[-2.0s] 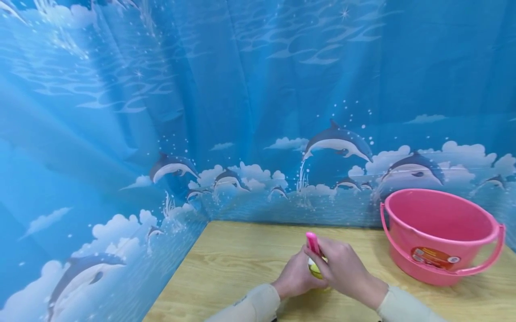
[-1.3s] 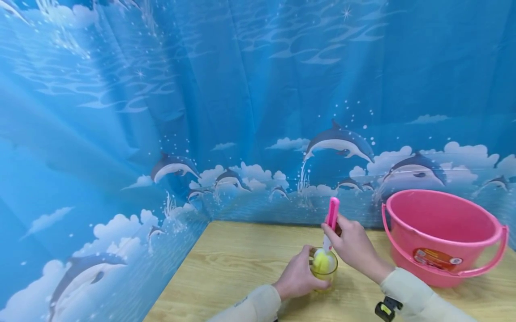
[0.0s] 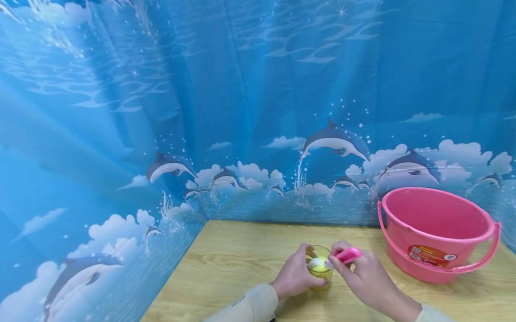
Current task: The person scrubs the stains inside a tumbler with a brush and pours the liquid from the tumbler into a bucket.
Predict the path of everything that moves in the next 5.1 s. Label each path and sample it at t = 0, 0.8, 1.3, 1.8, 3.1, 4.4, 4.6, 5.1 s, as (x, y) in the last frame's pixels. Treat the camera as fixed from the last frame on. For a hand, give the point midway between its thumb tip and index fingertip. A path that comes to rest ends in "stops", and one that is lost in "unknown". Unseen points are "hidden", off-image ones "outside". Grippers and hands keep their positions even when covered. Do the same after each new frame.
pink-handled sponge brush: (334, 260) (313, 258) (311, 237) (318, 227) (338, 252) (307, 232) (312, 228) (323, 226)
right hand: (328, 259) (307, 265) (303, 238) (313, 223) (335, 247) (300, 231) (307, 225) (319, 220)

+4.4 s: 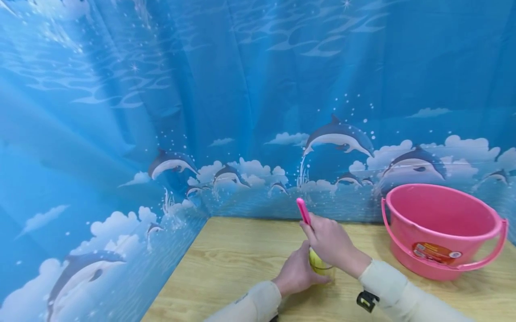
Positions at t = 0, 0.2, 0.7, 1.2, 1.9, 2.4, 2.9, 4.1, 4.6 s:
pink-handled sponge brush: (310, 230) (315, 225) (327, 223) (330, 223) (347, 237) (348, 255) (333, 269) (309, 229) (313, 222)
right hand: (303, 229) (310, 223) (322, 218) (327, 215) (345, 229) (344, 252) (326, 271) (303, 227) (306, 218)

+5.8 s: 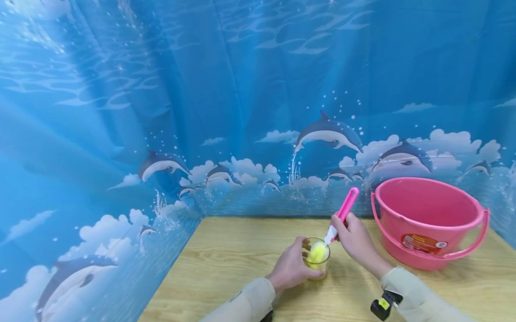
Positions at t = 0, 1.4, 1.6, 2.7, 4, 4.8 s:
pink-handled sponge brush: (335, 226) (299, 251) (296, 240) (323, 219) (332, 258) (319, 219)
right hand: (333, 220) (293, 253) (290, 244) (320, 214) (327, 258) (315, 213)

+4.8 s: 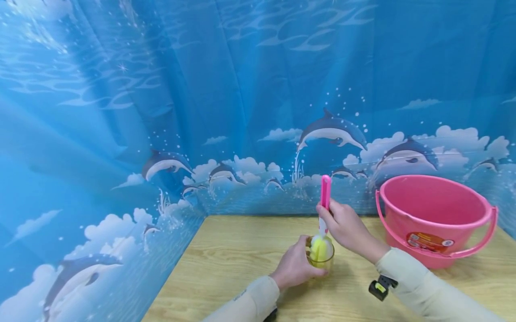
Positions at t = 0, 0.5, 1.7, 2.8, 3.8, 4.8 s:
pink-handled sponge brush: (323, 217) (322, 212) (323, 213) (319, 236) (318, 246) (337, 225)
right hand: (318, 212) (317, 202) (318, 208) (316, 242) (311, 247) (332, 220)

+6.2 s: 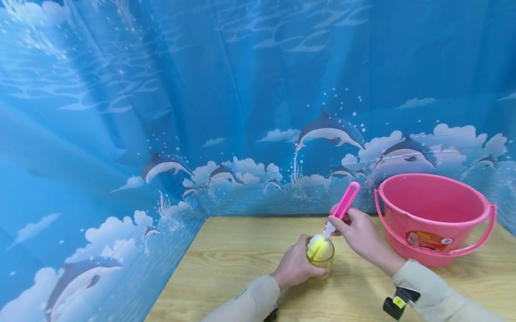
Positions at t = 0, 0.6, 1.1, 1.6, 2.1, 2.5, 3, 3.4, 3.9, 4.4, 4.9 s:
pink-handled sponge brush: (333, 221) (320, 219) (311, 220) (317, 214) (327, 208) (325, 210) (326, 211) (328, 212) (332, 214) (339, 216) (338, 221)
right hand: (329, 216) (312, 216) (303, 220) (311, 212) (321, 201) (319, 205) (319, 205) (322, 206) (328, 208) (335, 207) (334, 213)

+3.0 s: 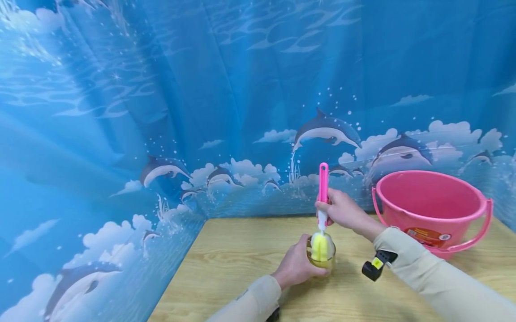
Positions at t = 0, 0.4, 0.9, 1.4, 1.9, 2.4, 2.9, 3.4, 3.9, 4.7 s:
pink-handled sponge brush: (323, 210) (326, 211) (329, 213) (337, 215) (335, 220) (327, 244) (328, 256) (333, 249) (369, 225) (362, 224)
right hand: (317, 205) (319, 205) (325, 207) (333, 206) (332, 213) (322, 246) (328, 255) (329, 250) (359, 225) (357, 226)

